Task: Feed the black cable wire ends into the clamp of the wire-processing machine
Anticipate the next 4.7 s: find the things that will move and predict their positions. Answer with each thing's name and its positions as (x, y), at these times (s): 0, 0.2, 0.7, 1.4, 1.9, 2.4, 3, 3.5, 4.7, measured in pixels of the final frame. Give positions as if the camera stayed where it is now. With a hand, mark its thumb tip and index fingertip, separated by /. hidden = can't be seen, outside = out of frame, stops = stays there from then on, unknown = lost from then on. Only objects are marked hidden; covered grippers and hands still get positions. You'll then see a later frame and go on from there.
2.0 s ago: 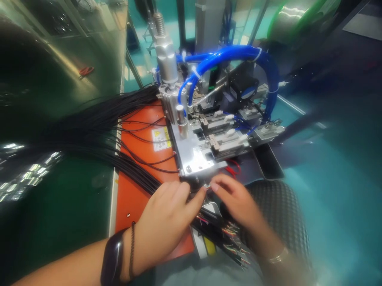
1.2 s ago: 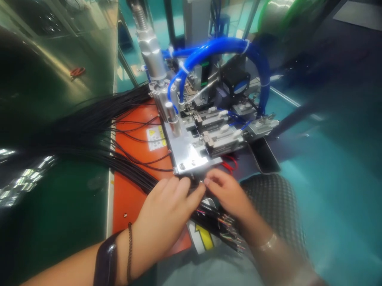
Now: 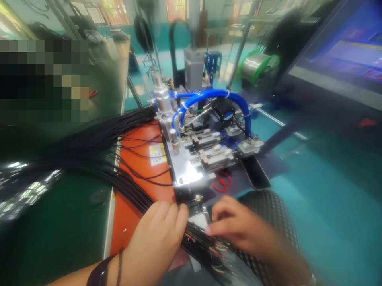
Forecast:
bundle of black cables with stripped ends: (129, 189) (129, 189) (130, 185) (127, 188) (127, 184) (128, 185) (126, 185) (127, 182) (133, 182)
left hand: (170, 228)/(182, 213) (166, 222)/(180, 214) (170, 218)/(187, 207) (179, 226)/(188, 212) (175, 209)/(192, 197) (182, 210)/(187, 205) (182, 212)/(187, 207) (179, 212)/(193, 202) (180, 214)/(196, 200)
right hand: (220, 229)/(204, 234) (220, 235)/(205, 243) (210, 235)/(207, 232) (188, 217)/(180, 212) (200, 205)/(197, 201) (198, 204)/(197, 203) (199, 204)/(196, 205) (199, 200)/(195, 208) (206, 202)/(202, 192)

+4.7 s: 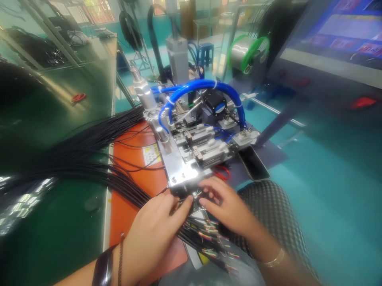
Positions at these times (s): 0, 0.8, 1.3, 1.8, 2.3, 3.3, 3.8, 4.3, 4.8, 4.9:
bundle of black cables with stripped ends: (124, 186) (124, 186) (126, 186) (126, 186) (124, 188) (121, 191) (120, 188) (118, 189) stops
left hand: (177, 214)/(192, 199) (175, 213)/(192, 197) (174, 218)/(194, 199) (174, 217)/(194, 198) (174, 215)/(196, 196) (169, 230)/(180, 202) (166, 215)/(177, 198) (170, 214)/(177, 209) (179, 216)/(180, 209) (178, 216)/(185, 210)
right hand: (203, 199)/(199, 189) (200, 200)/(199, 195) (202, 194)/(202, 199) (202, 193)/(198, 192) (198, 192)/(200, 198) (205, 207)/(197, 204) (200, 226)/(190, 225) (196, 221)/(192, 213) (192, 204)/(187, 205) (188, 205)/(183, 209)

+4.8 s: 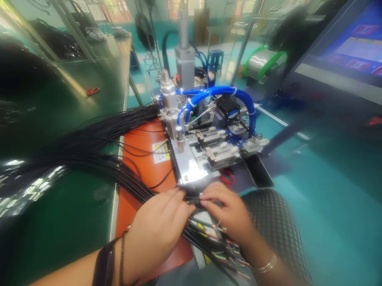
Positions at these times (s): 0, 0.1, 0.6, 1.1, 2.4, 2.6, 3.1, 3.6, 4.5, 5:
left hand: (189, 213)/(189, 206) (188, 212)/(194, 207) (183, 209)/(189, 207) (183, 209)/(187, 210) (185, 209)/(200, 198) (183, 208)/(199, 198) (183, 209)/(203, 196) (180, 209)/(189, 204) (182, 227)/(185, 215) (180, 228)/(185, 222)
right hand: (200, 203)/(196, 204) (196, 203)/(192, 206) (203, 196)/(202, 197) (199, 205)/(198, 209) (207, 195)/(209, 202) (206, 196)/(207, 198) (206, 191)/(205, 196) (207, 193)/(198, 192) (204, 192)/(208, 199) (212, 216)/(201, 214)

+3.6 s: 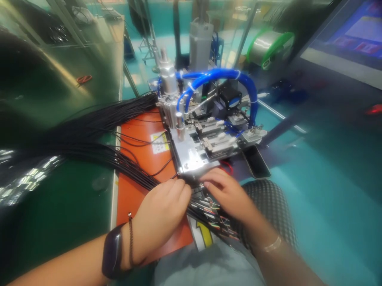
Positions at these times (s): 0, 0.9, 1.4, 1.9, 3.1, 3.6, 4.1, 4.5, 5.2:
bundle of black cables with stripped ends: (132, 170) (129, 174) (127, 173) (126, 167) (130, 177) (128, 175) (126, 175) (128, 179) (127, 181)
left hand: (180, 197)/(188, 193) (182, 214)/(185, 202) (180, 215)/(185, 209) (161, 197)/(175, 192) (175, 204)/(188, 198) (172, 198)/(180, 196) (169, 201)/(177, 202) (182, 202)/(186, 202) (180, 203)/(189, 199)
right hand: (207, 182)/(198, 181) (203, 181)/(208, 188) (212, 203)/(201, 201) (208, 213)/(200, 219) (199, 204)/(193, 191) (203, 193)/(195, 196) (197, 197)/(192, 196) (199, 197)/(196, 198) (207, 192)/(203, 190)

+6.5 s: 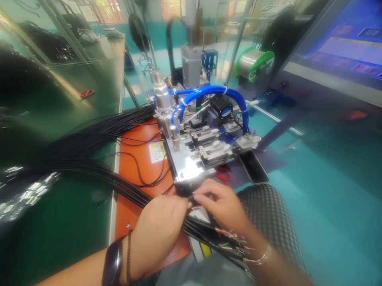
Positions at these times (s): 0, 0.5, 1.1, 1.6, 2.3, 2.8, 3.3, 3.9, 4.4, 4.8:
left hand: (179, 209)/(188, 206) (185, 206)/(198, 196) (181, 208)/(198, 196) (181, 210)/(200, 194) (174, 213)/(185, 205) (171, 217)/(183, 203) (170, 209)/(183, 195) (181, 207)/(185, 208) (179, 207)/(182, 215) (180, 206)/(189, 202)
right hand: (197, 195)/(195, 198) (205, 192)/(206, 198) (205, 193)/(206, 197) (202, 189)/(204, 194) (201, 189)/(202, 193) (204, 214)/(195, 210) (202, 201)/(195, 203) (203, 202)/(198, 201) (199, 198)/(193, 202) (197, 194)/(196, 199)

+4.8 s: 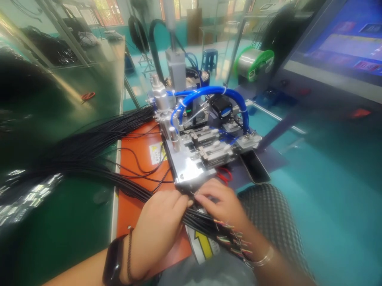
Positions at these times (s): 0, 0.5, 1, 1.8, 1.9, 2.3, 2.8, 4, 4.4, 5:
left hand: (181, 207)/(189, 203) (179, 205)/(196, 196) (179, 208)/(199, 195) (183, 208)/(194, 198) (179, 210)/(193, 199) (173, 228)/(185, 202) (169, 208)/(181, 195) (178, 207)/(186, 206) (180, 208)/(182, 213) (176, 211)/(185, 210)
right hand: (198, 195)/(197, 200) (205, 193)/(204, 197) (204, 191)/(203, 194) (206, 191)/(200, 192) (205, 190)/(201, 193) (203, 190)/(203, 190) (206, 220)/(195, 227) (195, 199)/(192, 200) (204, 195)/(201, 187) (200, 196)/(195, 202)

